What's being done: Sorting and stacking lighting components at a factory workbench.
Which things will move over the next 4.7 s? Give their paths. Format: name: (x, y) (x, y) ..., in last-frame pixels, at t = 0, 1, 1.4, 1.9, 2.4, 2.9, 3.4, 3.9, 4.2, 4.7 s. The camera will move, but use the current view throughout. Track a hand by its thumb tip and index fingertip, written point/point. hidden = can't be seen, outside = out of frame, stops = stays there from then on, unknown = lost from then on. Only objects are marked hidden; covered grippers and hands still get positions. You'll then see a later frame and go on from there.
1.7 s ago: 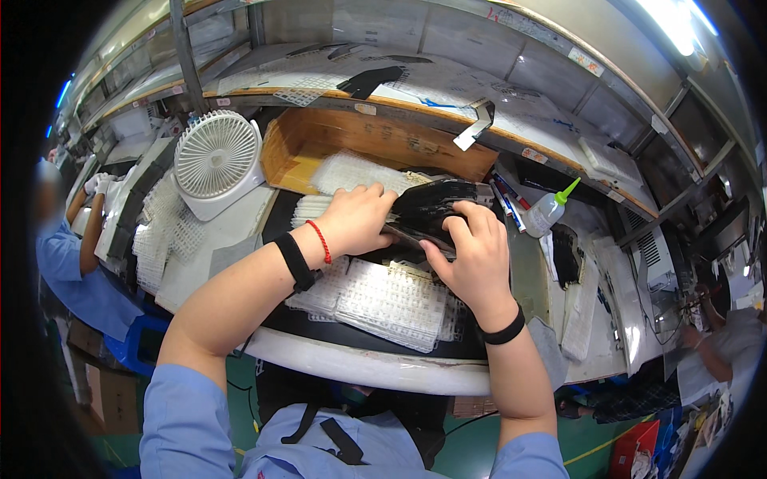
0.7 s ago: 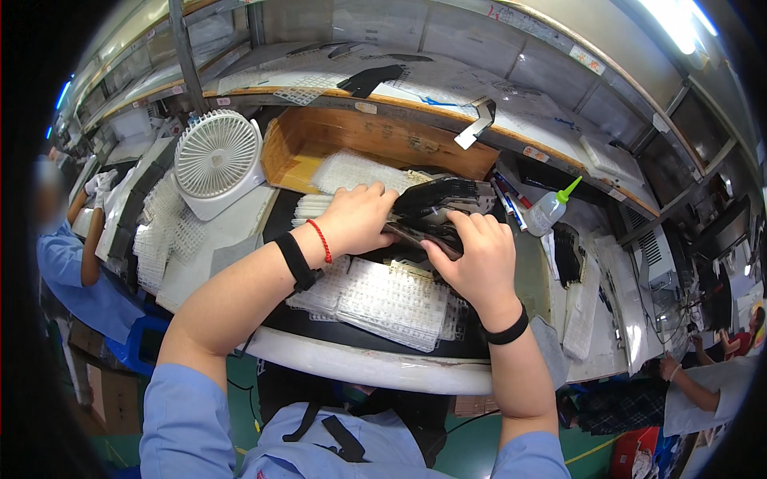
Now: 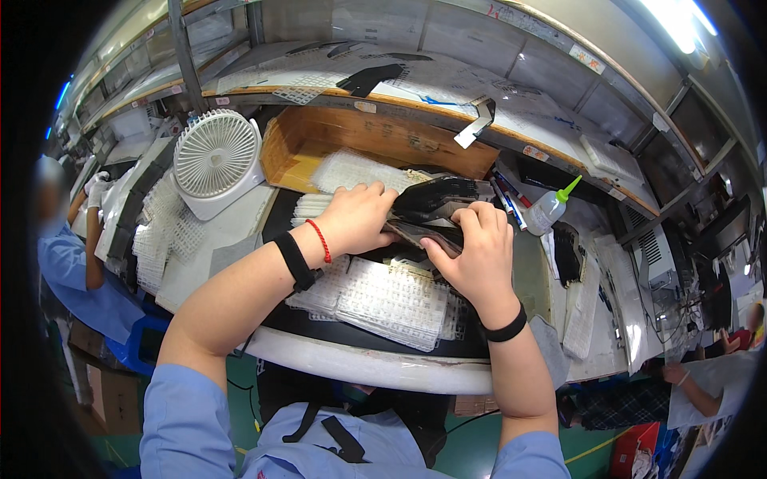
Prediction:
right hand: (434, 243)/(458, 215) (438, 240)/(463, 212) (437, 243)/(460, 220) (443, 236)/(469, 198) (444, 238)/(462, 211) (443, 236)/(466, 210) (443, 235)/(473, 195) (442, 249)/(473, 249) (423, 256)/(438, 236) (420, 254)/(425, 232)

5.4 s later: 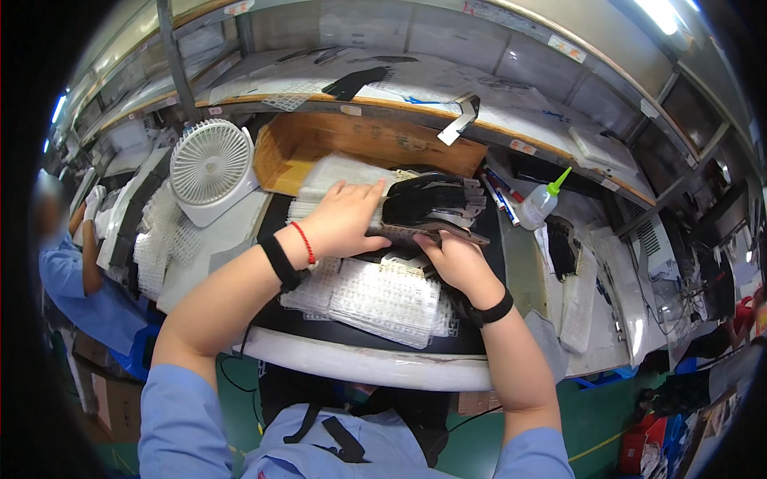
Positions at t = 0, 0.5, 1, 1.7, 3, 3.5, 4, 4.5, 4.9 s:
stack of white keyboard backlight sheets with black ribbon tails: (385, 210) (382, 215) (377, 226) (381, 218) (382, 216) (379, 205) (448, 211) (594, 293) (597, 290)
left hand: (381, 242)/(378, 181) (364, 228)/(374, 208) (362, 208)/(363, 206) (370, 237)/(376, 193) (384, 239)/(373, 216) (367, 216)/(379, 199) (380, 219)/(388, 177) (592, 240)/(583, 230) (605, 246)/(598, 236)
right hand: (417, 240)/(422, 230) (413, 248)/(419, 234) (406, 253)/(409, 223) (415, 246)/(421, 223) (415, 239)/(420, 225) (420, 251)/(422, 224) (504, 272)/(515, 231) (604, 341)/(602, 329) (603, 336)/(598, 322)

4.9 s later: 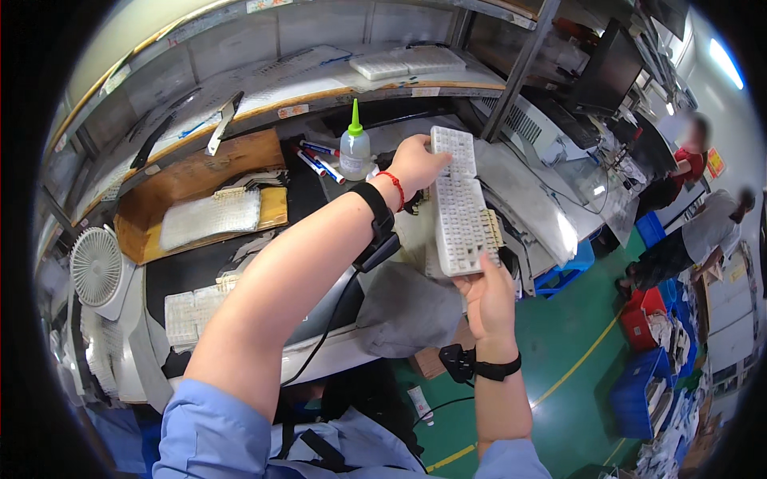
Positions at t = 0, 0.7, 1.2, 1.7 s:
stack of white keyboard backlight sheets with black ribbon tails: (460, 206) (444, 220) stops
left hand: (450, 157)/(443, 150) (435, 178)/(420, 160) (436, 202)/(426, 219) (428, 192)/(411, 207)
right hand: (487, 253)/(476, 240) (513, 262)/(497, 241) (465, 168)/(457, 194) (446, 163)/(437, 189)

